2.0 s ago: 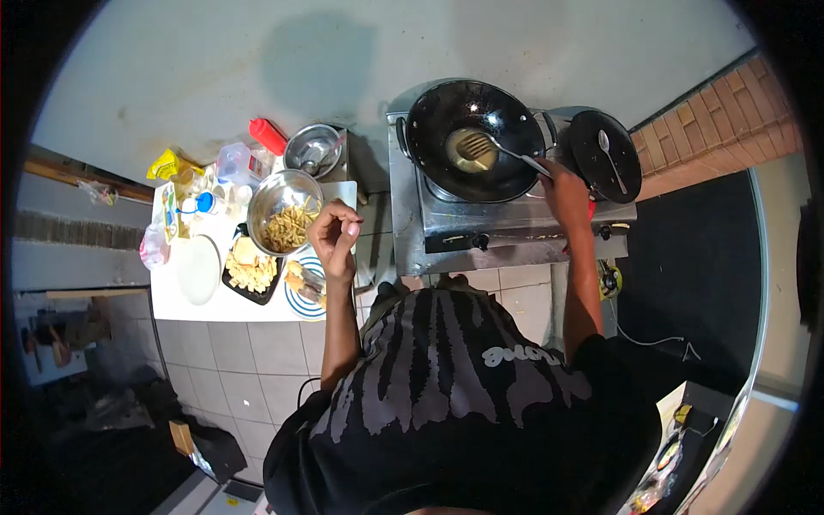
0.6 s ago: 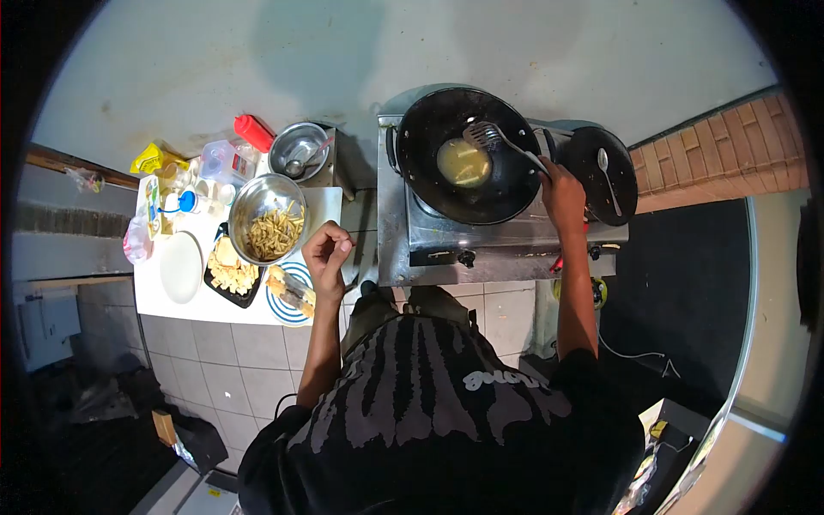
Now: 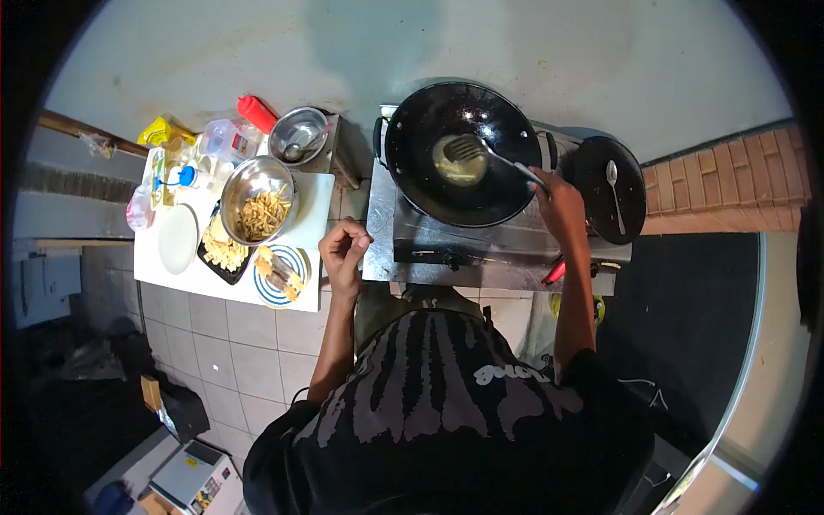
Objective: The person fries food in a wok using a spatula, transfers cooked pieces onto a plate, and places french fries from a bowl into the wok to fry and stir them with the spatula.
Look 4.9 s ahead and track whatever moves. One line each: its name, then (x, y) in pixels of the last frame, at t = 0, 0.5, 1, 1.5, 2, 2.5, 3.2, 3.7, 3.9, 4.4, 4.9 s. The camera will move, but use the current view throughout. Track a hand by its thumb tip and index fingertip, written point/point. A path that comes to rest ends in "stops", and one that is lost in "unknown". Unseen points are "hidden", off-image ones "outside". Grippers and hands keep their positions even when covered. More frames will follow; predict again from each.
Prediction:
metal slotted spatula: (491, 152) (488, 150) (498, 157) (506, 147) (502, 150) (493, 148) (523, 137) (512, 140) (509, 147) (516, 164) (511, 188)
small bunch of french fries: (457, 171) (458, 174) (457, 176) (457, 174) (454, 170) (458, 170) (454, 159) stops
left hand: (367, 234)/(365, 238) (351, 240)/(350, 244) (356, 246)/(355, 250) (356, 250)/(355, 256) (357, 248)/(356, 254) (341, 238)/(337, 235) (322, 249)/(281, 228) (323, 252)/(290, 228) (320, 254)/(288, 233) (352, 242)/(334, 215) (417, 255)/(413, 216)
right hand: (534, 182)/(534, 166) (531, 180)/(531, 165) (542, 185)/(542, 172) (538, 174)/(542, 164) (545, 180)/(547, 170) (539, 184)/(538, 167) (559, 172)/(562, 158) (558, 156)/(556, 142) (556, 158)/(555, 145) (563, 175)/(561, 163) (561, 206)/(557, 190)

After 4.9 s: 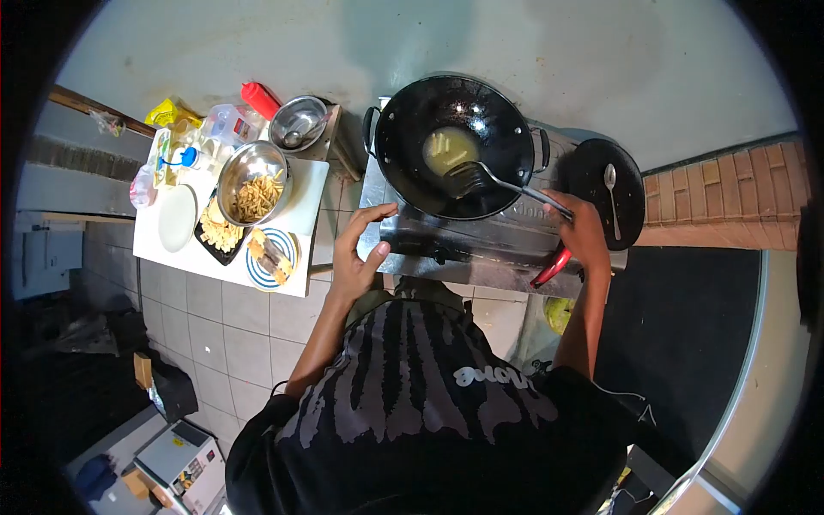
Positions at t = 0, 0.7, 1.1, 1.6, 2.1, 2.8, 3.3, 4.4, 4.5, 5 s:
metal slotted spatula: (497, 182) (492, 246) (432, 290) (405, 314) (410, 303) (414, 298) (412, 298) (404, 308) (394, 319) (518, 251)
left hand: (391, 241)/(392, 203) (314, 292)/(353, 255) (263, 305)/(290, 291) (252, 325)/(278, 319) (245, 321)/(268, 319) (246, 309)/(270, 309) (256, 307)/(280, 307) (261, 300)/(280, 302) (276, 297)/(294, 301) (288, 269)/(312, 278)
right hand: (548, 203)/(545, 187) (535, 290)/(539, 272) (463, 340)/(473, 324) (421, 346)/(427, 337) (420, 333)/(426, 325) (425, 328)/(431, 318) (425, 329)/(431, 320) (407, 347)/(399, 339) (397, 359)/(389, 349) (509, 317)/(511, 308)

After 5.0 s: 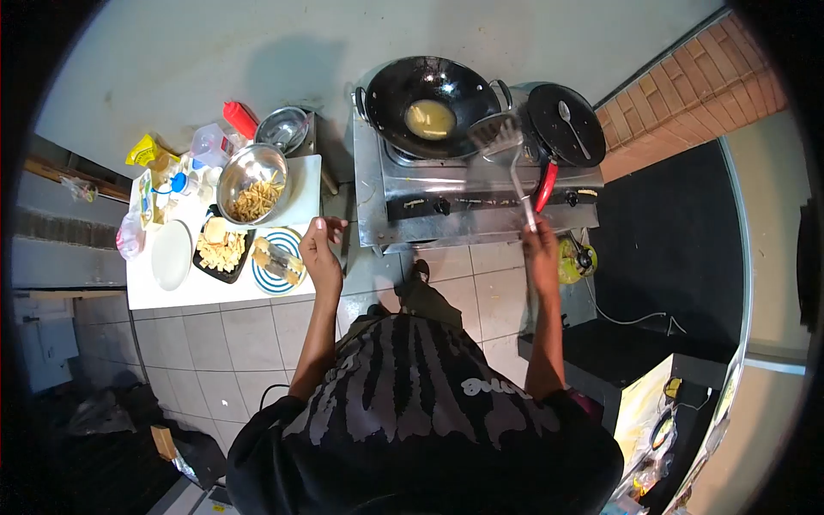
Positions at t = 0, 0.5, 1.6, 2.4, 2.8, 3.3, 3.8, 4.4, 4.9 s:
metal slotted spatula: (512, 167) (460, 78) (449, 93) (457, 113) (463, 121) (453, 120) (457, 76) (470, 95) (268, 195)
small bunch of french fries: (426, 121) (426, 121) (427, 129) (422, 141) (425, 142) (421, 144) (423, 128) stops
left hand: (320, 214)/(342, 226) (347, 182)/(364, 198) (343, 155)/(362, 168) (347, 153)/(363, 165) (355, 150)/(370, 164) (354, 156)/(369, 171) (233, 233)/(222, 229) (173, 284)/(181, 291) (186, 276)/(188, 277)
right hand: (525, 226)/(523, 220) (514, 84)/(510, 75) (487, 82)/(483, 80) (493, 108)/(488, 101) (498, 124)/(495, 115) (488, 124)/(486, 116) (496, 104)/(496, 93) (497, 137)/(490, 148) (288, 240)/(290, 241)

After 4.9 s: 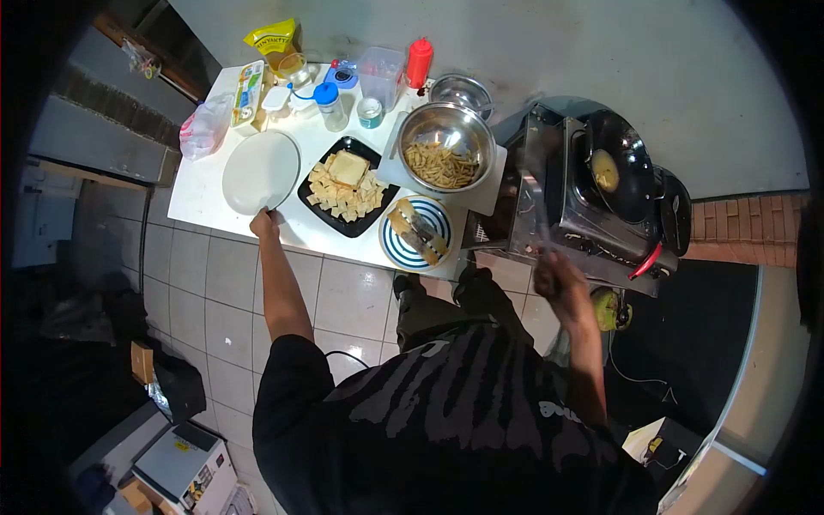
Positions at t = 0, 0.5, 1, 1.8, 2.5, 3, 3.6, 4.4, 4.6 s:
metal slotted spatula: (534, 193) (409, 213) (432, 206) (673, 185) (635, 161) (624, 165) (624, 168) (632, 177) (633, 177)
white round plate: (261, 173) (255, 170) (221, 205) (457, 208) (579, 250) (580, 252) (585, 255) (596, 247) (594, 245)
small bunch of french fries: (603, 178) (603, 178) (603, 178) (603, 178) (608, 182) (596, 187) (598, 189) (604, 198) (606, 199)
left hand: (263, 201)/(265, 203) (255, 188)/(248, 186) (221, 229)/(212, 228) (399, 260)/(368, 241) (532, 283)/(515, 268) (535, 283)/(519, 268) (544, 277)/(533, 261) (559, 262)/(554, 249) (557, 260)/(553, 248)
right hand: (552, 252)/(539, 248) (442, 269)/(433, 269) (458, 259)/(447, 259) (696, 172)/(704, 183) (647, 140)/(654, 144) (636, 141)/(646, 145) (638, 144)/(649, 148) (647, 152)/(654, 155) (648, 152)/(655, 154)

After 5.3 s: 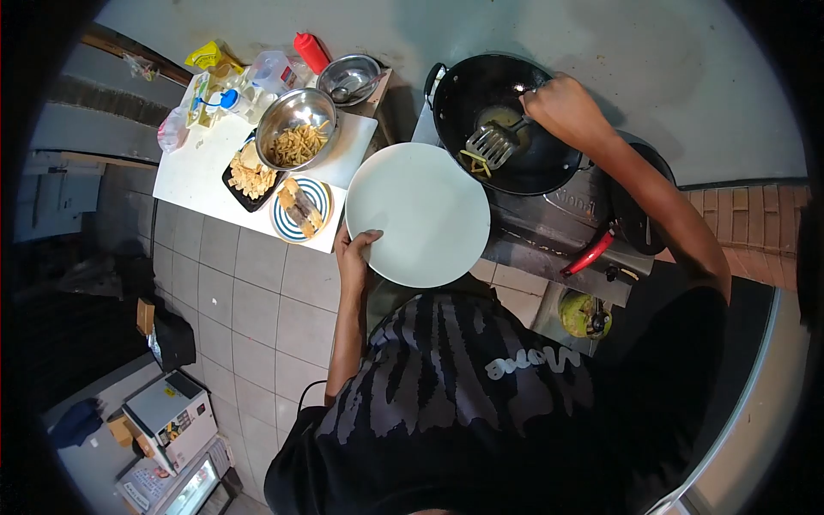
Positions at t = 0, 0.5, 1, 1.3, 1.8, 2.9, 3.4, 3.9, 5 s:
metal slotted spatula: (512, 130) (510, 136) (509, 144) (494, 149) (551, 126) (447, 111) (272, 121) (226, 155) (234, 162)
white round plate: (417, 215) (419, 216) (423, 215) (421, 215) (406, 217) (333, 205) (249, 201) (198, 186) (209, 180)
small bunch of french fries: (476, 162) (477, 163) (464, 177) (423, 215) (418, 214) (344, 200) (260, 195) (204, 180) (213, 176)
left hand: (372, 234)/(373, 216) (373, 232)/(374, 217) (375, 234)/(378, 218) (376, 232)/(377, 215) (362, 239)/(362, 228) (292, 247)/(297, 227) (223, 241)/(228, 223) (190, 218)/(195, 205) (200, 207)/(204, 208)
right hand: (537, 106)/(542, 105) (535, 125)/(543, 129) (554, 134)/(554, 131) (543, 128)/(532, 116) (599, 121)/(613, 138) (455, 164)/(447, 190) (263, 186)/(278, 183) (228, 202)/(235, 192) (234, 204)/(244, 204)

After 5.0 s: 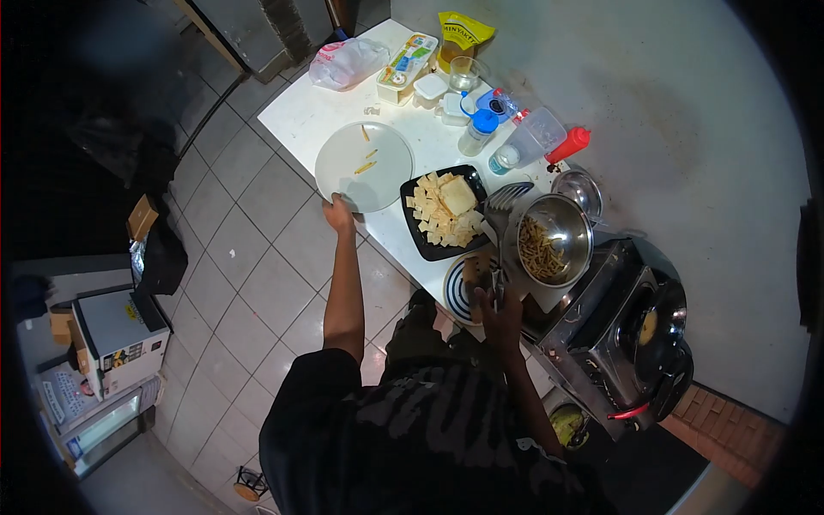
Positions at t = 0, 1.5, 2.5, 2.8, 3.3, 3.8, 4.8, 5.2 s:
metal slotted spatula: (500, 237) (530, 257) (551, 274) (559, 276) (617, 319) (676, 361) (664, 347) (656, 355)
left hand: (336, 190)/(334, 191) (374, 183)/(350, 149) (525, 291)/(526, 290) (558, 316)/(565, 310) (612, 350)/(613, 348) (616, 318)/(615, 319) (525, 258)/(523, 238) (527, 255)/(525, 242)
right hand: (478, 288)/(490, 295) (506, 304)/(512, 310) (539, 324)/(536, 315) (543, 331)/(561, 311) (584, 362)/(602, 337) (671, 392)/(676, 384) (666, 370)/(670, 366) (661, 379)/(666, 373)

